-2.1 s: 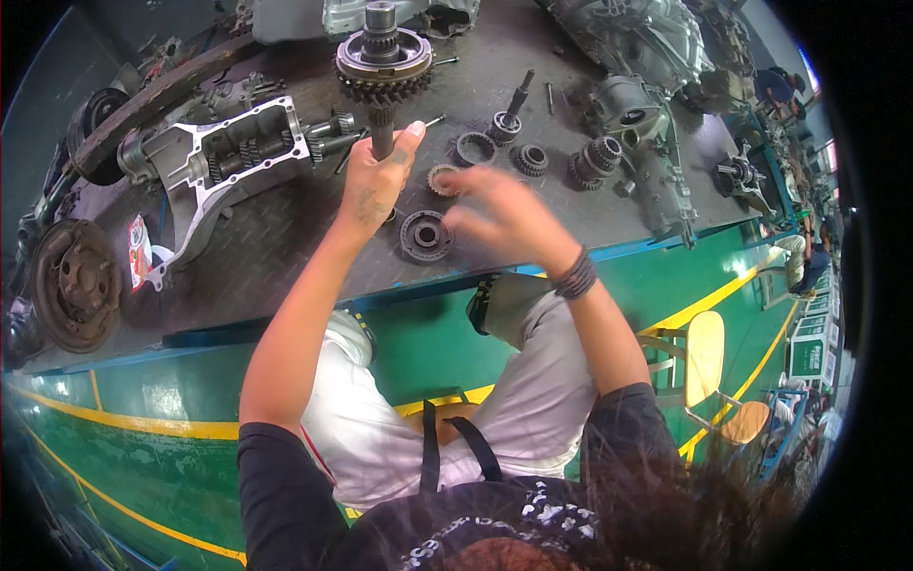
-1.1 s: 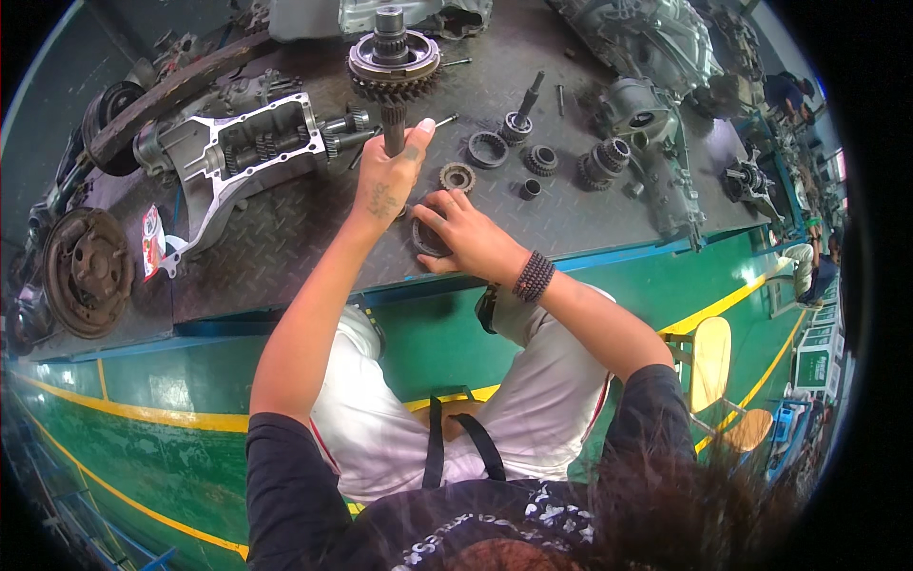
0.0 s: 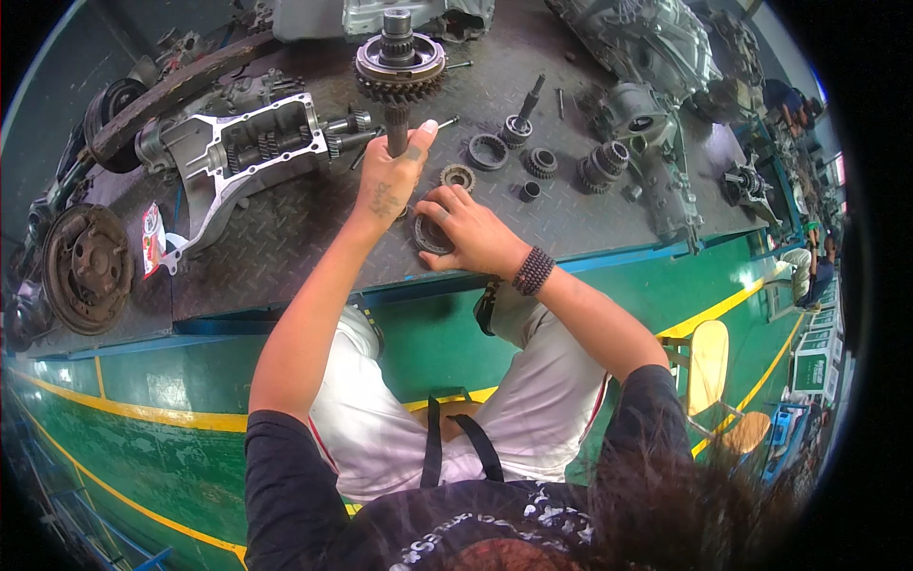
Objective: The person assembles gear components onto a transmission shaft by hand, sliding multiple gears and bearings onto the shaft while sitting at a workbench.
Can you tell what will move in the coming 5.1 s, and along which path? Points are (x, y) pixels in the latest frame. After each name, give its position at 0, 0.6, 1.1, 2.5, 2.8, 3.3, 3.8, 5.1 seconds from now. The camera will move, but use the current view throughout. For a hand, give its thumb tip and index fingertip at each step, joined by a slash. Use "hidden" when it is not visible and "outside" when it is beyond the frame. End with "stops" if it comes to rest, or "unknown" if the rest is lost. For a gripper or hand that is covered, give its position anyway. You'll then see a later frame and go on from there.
long splined transmission main shaft: (397, 124) (402, 122) (412, 131) (419, 121) (417, 123) (418, 123) (416, 125) (423, 118)
dark toothed synchronizer hub: (435, 233) (441, 227) (454, 204) (396, 4) (398, 12) (395, 35) (385, 42) (435, 41)
large steel synchronizer sleeve ring: (435, 234) (441, 229) (455, 206) (398, 11) (399, 20) (395, 46) (389, 49) outside
large helical gear with synchronizer ring: (399, 69) (407, 67) (423, 82) (432, 80) (429, 84) (427, 93) (421, 93) (435, 77)
right hand: (429, 249)/(422, 203) (448, 257)/(452, 223) (470, 222)/(466, 202) (415, 47)/outside (417, 55)/(433, 2) (415, 79)/outside (395, 74)/(374, 21) outside

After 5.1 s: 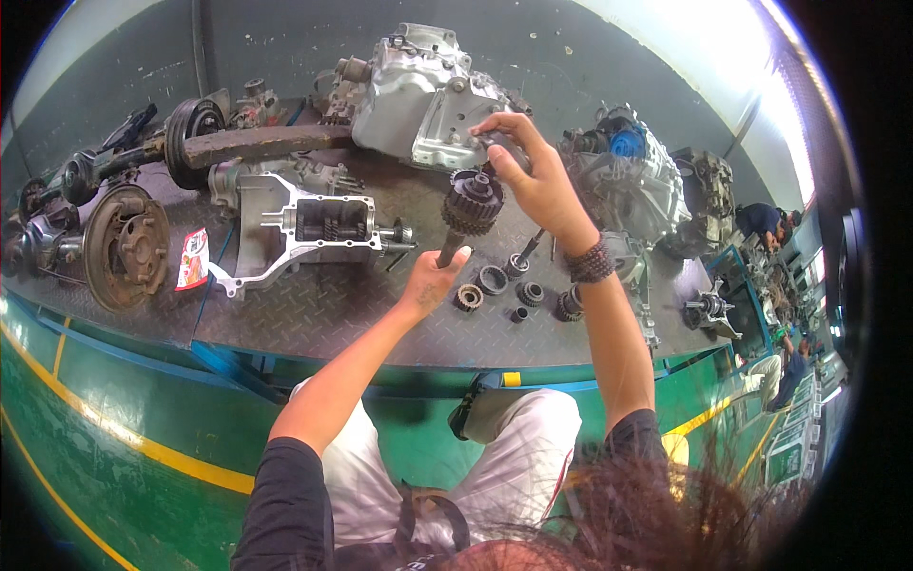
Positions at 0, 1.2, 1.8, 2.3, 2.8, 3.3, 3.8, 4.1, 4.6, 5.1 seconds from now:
dark toothed synchronizer hub: (475, 187) (484, 188) (494, 186) (512, 170) (547, 216) (469, 328) (478, 303) (503, 268) (497, 167) (484, 187)
large steel synchronizer sleeve ring: (499, 150) (499, 182) (499, 186) (518, 168) (551, 250) (471, 329) (481, 314) stops
left hand: (466, 249)/(446, 272) (469, 251)/(446, 274) (472, 250)/(451, 273) (473, 251)/(453, 274) (465, 251)/(447, 275) (469, 255)/(449, 280) (476, 262)/(464, 285) (475, 257)/(455, 282) (467, 250)/(444, 276) (467, 248)/(440, 277)
right hand: (488, 150)/(485, 125) (488, 216)/(475, 164) (498, 215)/(476, 168) (504, 196)/(494, 146) (574, 203)/(537, 202) (461, 337)/(464, 303) (458, 303)/(475, 273) (506, 264)/(518, 243) (508, 181)/(517, 166) (478, 209)/(514, 160)

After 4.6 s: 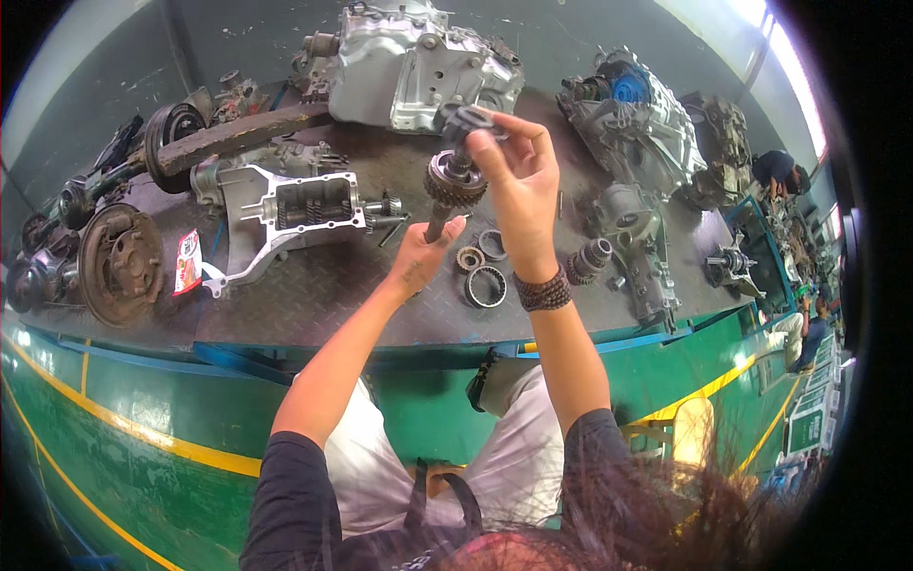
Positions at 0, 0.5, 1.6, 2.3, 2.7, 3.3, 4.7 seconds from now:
long splined transmission main shaft: (439, 217) (437, 216) (430, 218) (440, 215) (432, 213) (427, 221) (412, 211)
dark toothed synchronizer hub: (472, 123) (458, 146) (446, 126) (523, 263) (518, 268) hidden (506, 265)
large helical gear with synchronizer ring: (455, 180) (445, 184) (441, 181) (455, 176) (446, 172) (456, 129) hidden
right hand: (485, 137)/(498, 118) (454, 173)/(492, 112) (432, 162)/(432, 99) (515, 275)/(519, 235) (510, 262)/(519, 225) (425, 137)/(451, 85) (522, 278)/(518, 251)

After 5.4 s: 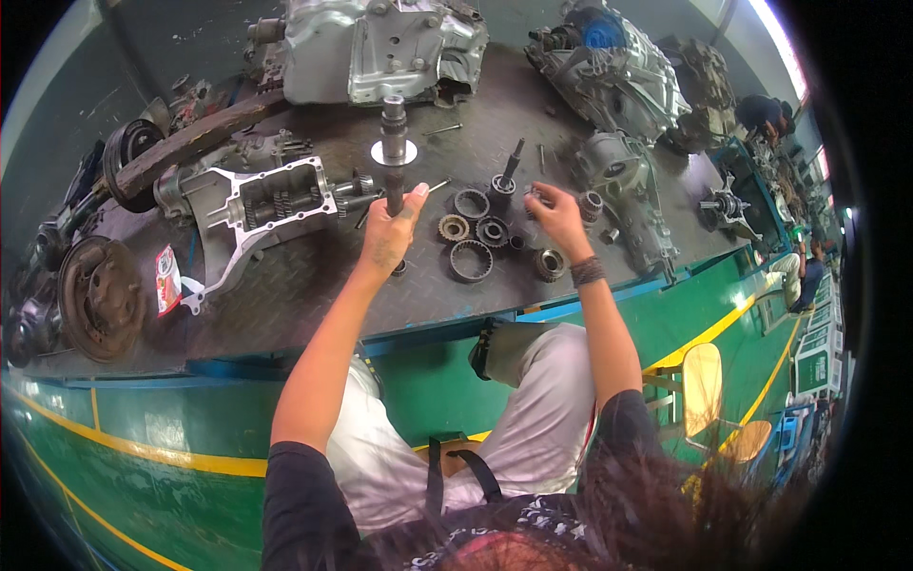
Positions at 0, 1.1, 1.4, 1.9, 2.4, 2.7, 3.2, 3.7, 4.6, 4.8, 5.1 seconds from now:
medium steel helical gear: (541, 200) (403, 149) (398, 151) (396, 147) (378, 151) (376, 153) (395, 152) (410, 149) stops
brass synchronizer ring: (454, 227) (454, 227) (454, 227) (450, 227) (448, 228) (451, 222) (493, 133) (412, 134) (399, 137) (406, 135) (408, 138)
right hand: (528, 194)/(533, 180) (396, 181)/(404, 87) (416, 159)/(412, 105) (449, 229)/(450, 208) (441, 238)/(443, 212) (443, 233)/(447, 209) (527, 124)/(485, 108) (421, 142)/(430, 101) (421, 150)/(413, 110) (421, 154)/(414, 112) (408, 161)/(406, 115)

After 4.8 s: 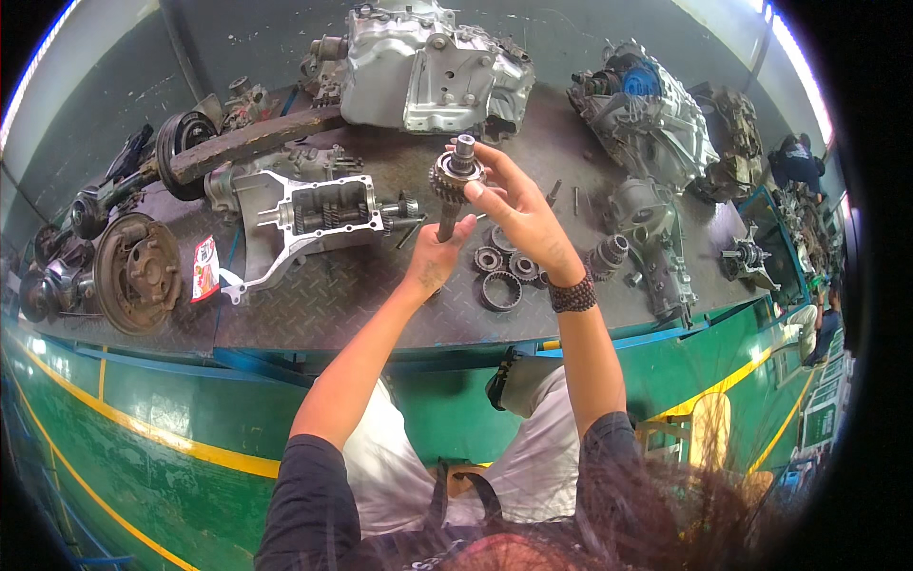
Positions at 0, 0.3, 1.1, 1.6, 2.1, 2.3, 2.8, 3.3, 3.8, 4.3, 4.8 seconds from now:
long splined transmission main shaft: (448, 216) (449, 218) (441, 220) (427, 222) stops
medium steel helical gear: (456, 180) (459, 182) (448, 181) (425, 183) (428, 180) (434, 178) (433, 181) (438, 178) (431, 187) (429, 182) (432, 177)
brass synchronizer ring: (459, 167) (460, 170) (544, 195) (557, 250) hidden hidden hidden (571, 258) stops
short input shaft with gear and bearing: (538, 219) (538, 219) (538, 219) (538, 219) (541, 215) (563, 207) (548, 210) (542, 213) (529, 214) (515, 217) (520, 209)
left hand: (471, 213)/(456, 246) (470, 216)/(457, 249) (468, 219)/(450, 248) (460, 218)/(441, 249) (461, 215)/(440, 246) (462, 216)/(443, 246) (461, 217)/(442, 248) (462, 205)/(453, 227) (468, 196)/(460, 199) (466, 189)/(464, 193) (465, 184)/(463, 189)
right hand: (470, 185)/(466, 146) (458, 191)/(458, 147) (533, 194)/(543, 172) (547, 252)/(561, 235) (529, 214)/(542, 208) (560, 195)/(555, 201) (558, 198)/(534, 193) (550, 202)/(532, 201) (525, 204)/(511, 202) (515, 201)/(493, 206) (516, 195)/(499, 195)

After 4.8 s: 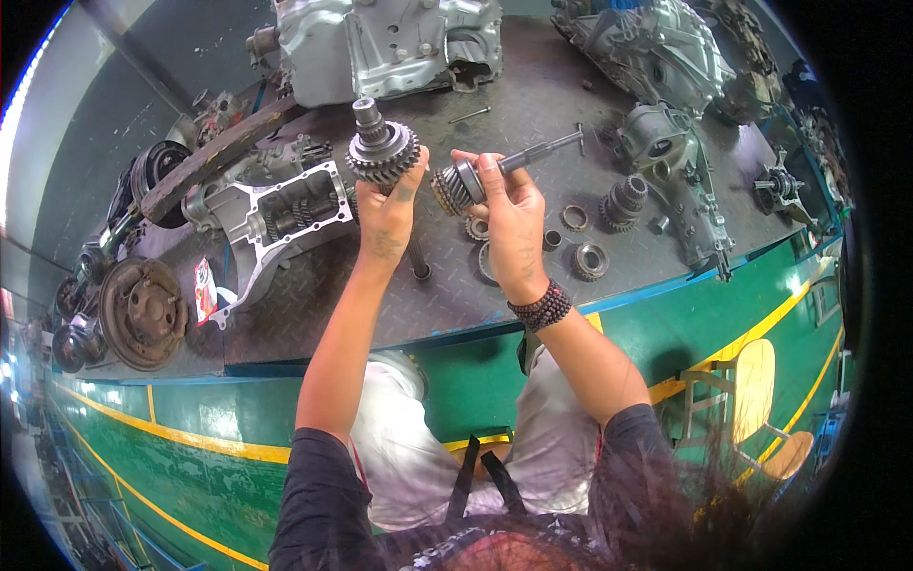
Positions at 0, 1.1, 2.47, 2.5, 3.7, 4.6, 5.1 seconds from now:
long splined transmission main shaft: (395, 200) (404, 177) (417, 176) (414, 174) (423, 175) (420, 175) (404, 184)
medium steel helical gear: (384, 153) (400, 139) (417, 136) (414, 136) (426, 136) (421, 134) (397, 144)
short input shaft with gear and bearing: (485, 174) (472, 183) (475, 176) (473, 175) (486, 163) (488, 163) (506, 164)
left hand: (424, 152)/(425, 157) (438, 138)/(438, 145) (450, 147)/(442, 140) (448, 146)/(441, 141) (455, 151)/(447, 141) (452, 144)/(446, 136) (436, 157)/(424, 149)
right hand: (490, 152)/(472, 154) (479, 157)/(456, 165) (493, 156)/(464, 169) (492, 155)/(463, 168) (493, 143)/(460, 160) (510, 138)/(487, 148) (530, 143)/(510, 152)

